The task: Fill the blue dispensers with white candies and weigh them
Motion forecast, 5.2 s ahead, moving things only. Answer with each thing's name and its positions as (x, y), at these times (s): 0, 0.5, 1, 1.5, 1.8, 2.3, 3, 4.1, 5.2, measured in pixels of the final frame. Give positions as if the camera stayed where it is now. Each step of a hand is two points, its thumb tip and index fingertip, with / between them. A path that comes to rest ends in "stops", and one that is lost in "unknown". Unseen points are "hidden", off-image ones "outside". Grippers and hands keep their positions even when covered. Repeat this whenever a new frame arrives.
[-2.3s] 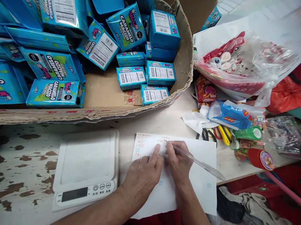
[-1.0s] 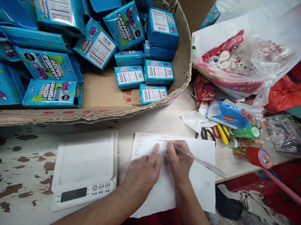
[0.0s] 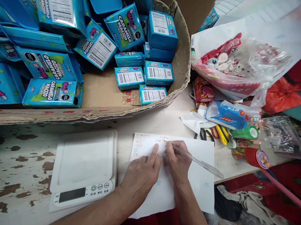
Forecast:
left hand: (145, 166)/(156, 158) (145, 165)/(155, 158) (145, 165)/(155, 159) (146, 165)/(155, 159) (146, 164)/(155, 159) (152, 166)/(161, 157) (147, 167)/(160, 157) stops
right hand: (168, 142)/(169, 147) (169, 142)/(170, 147) (169, 143)/(170, 149) (169, 143)/(171, 148) (168, 144)/(170, 149) (174, 142)/(177, 142) (172, 143)/(173, 147) (173, 143)/(173, 147) (167, 149)/(169, 146)

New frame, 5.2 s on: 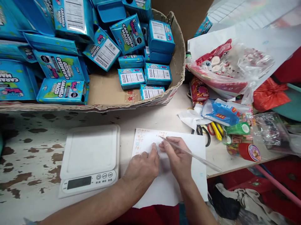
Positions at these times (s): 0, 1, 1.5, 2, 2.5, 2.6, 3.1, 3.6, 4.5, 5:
clear ballpoint pen: (190, 154) (184, 154) stops
right hand: (166, 143)/(168, 140) (162, 141)/(162, 143) stops

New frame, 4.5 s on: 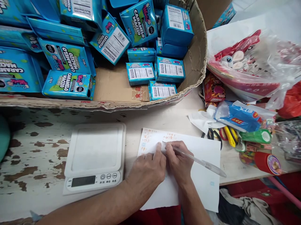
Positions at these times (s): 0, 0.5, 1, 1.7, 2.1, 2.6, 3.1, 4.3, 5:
clear ballpoint pen: (194, 159) (195, 159) (195, 159) (196, 159) (196, 159) (198, 161) (197, 160) (199, 159) (203, 163)
left hand: (155, 160)/(159, 154) (155, 161)/(160, 154) (155, 160)/(159, 154) (155, 160)/(159, 153) (155, 160)/(159, 153) (153, 161)/(159, 153) (153, 160)/(160, 154) (153, 160)/(159, 153) (154, 161)/(164, 150)
right hand: (169, 143)/(169, 147) (169, 143)/(170, 147) (169, 143)/(170, 148) (170, 143)/(170, 148) (170, 144)/(170, 148) (172, 143)/(172, 147) (172, 143)/(172, 147) (173, 143)/(173, 148) (176, 144)/(178, 145)

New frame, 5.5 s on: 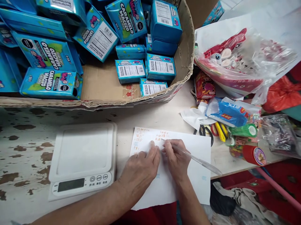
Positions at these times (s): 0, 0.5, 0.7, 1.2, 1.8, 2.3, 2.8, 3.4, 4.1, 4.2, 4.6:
clear ballpoint pen: (191, 156) (192, 157) (192, 156) (194, 155) (192, 163) (190, 167) stops
left hand: (147, 159)/(157, 147) (148, 160)/(157, 148) (148, 160)/(157, 148) (148, 159)/(157, 147) (151, 161)/(157, 153) stops
right hand: (167, 142)/(167, 145) (167, 142)/(168, 146) (168, 142)/(168, 146) (168, 142)/(169, 147) (164, 149)/(166, 146) (164, 147)/(165, 149) stops

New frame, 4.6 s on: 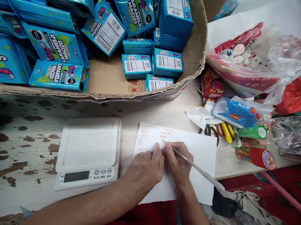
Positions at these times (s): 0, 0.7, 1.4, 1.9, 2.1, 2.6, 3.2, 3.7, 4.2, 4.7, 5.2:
clear ballpoint pen: (193, 164) (195, 165) (199, 163) (196, 162) (198, 162) (201, 160) (197, 169) (194, 171) stops
left hand: (154, 159)/(159, 152) (155, 159)/(159, 152) (157, 162)/(161, 156) (157, 162)/(161, 156) (157, 162)/(161, 157) (157, 161)/(162, 156) (155, 161)/(161, 152) (153, 163)/(158, 155) (155, 165)/(158, 158) (155, 164)/(157, 159) (156, 165)/(160, 156)
right hand: (168, 145)/(169, 148) (168, 146)/(169, 151) (172, 145)/(174, 143) (171, 144)/(172, 148) (172, 144)/(173, 148) (173, 145)/(174, 149) (170, 152)/(172, 149) (168, 150)/(168, 152) (167, 151)/(167, 153) (168, 150)/(168, 152) (167, 151)/(167, 156)

